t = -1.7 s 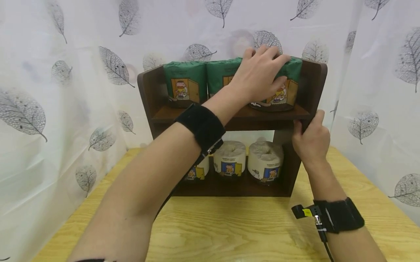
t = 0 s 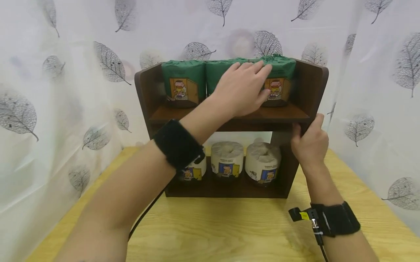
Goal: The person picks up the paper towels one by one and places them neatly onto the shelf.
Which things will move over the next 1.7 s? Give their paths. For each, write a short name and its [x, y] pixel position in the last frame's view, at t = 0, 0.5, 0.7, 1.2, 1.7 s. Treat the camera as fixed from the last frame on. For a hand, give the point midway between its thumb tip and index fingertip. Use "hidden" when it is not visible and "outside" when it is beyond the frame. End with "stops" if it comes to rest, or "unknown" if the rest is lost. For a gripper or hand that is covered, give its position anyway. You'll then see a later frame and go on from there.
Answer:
left hand: [270, 78] [186, 110] [158, 118] [144, 118] unknown

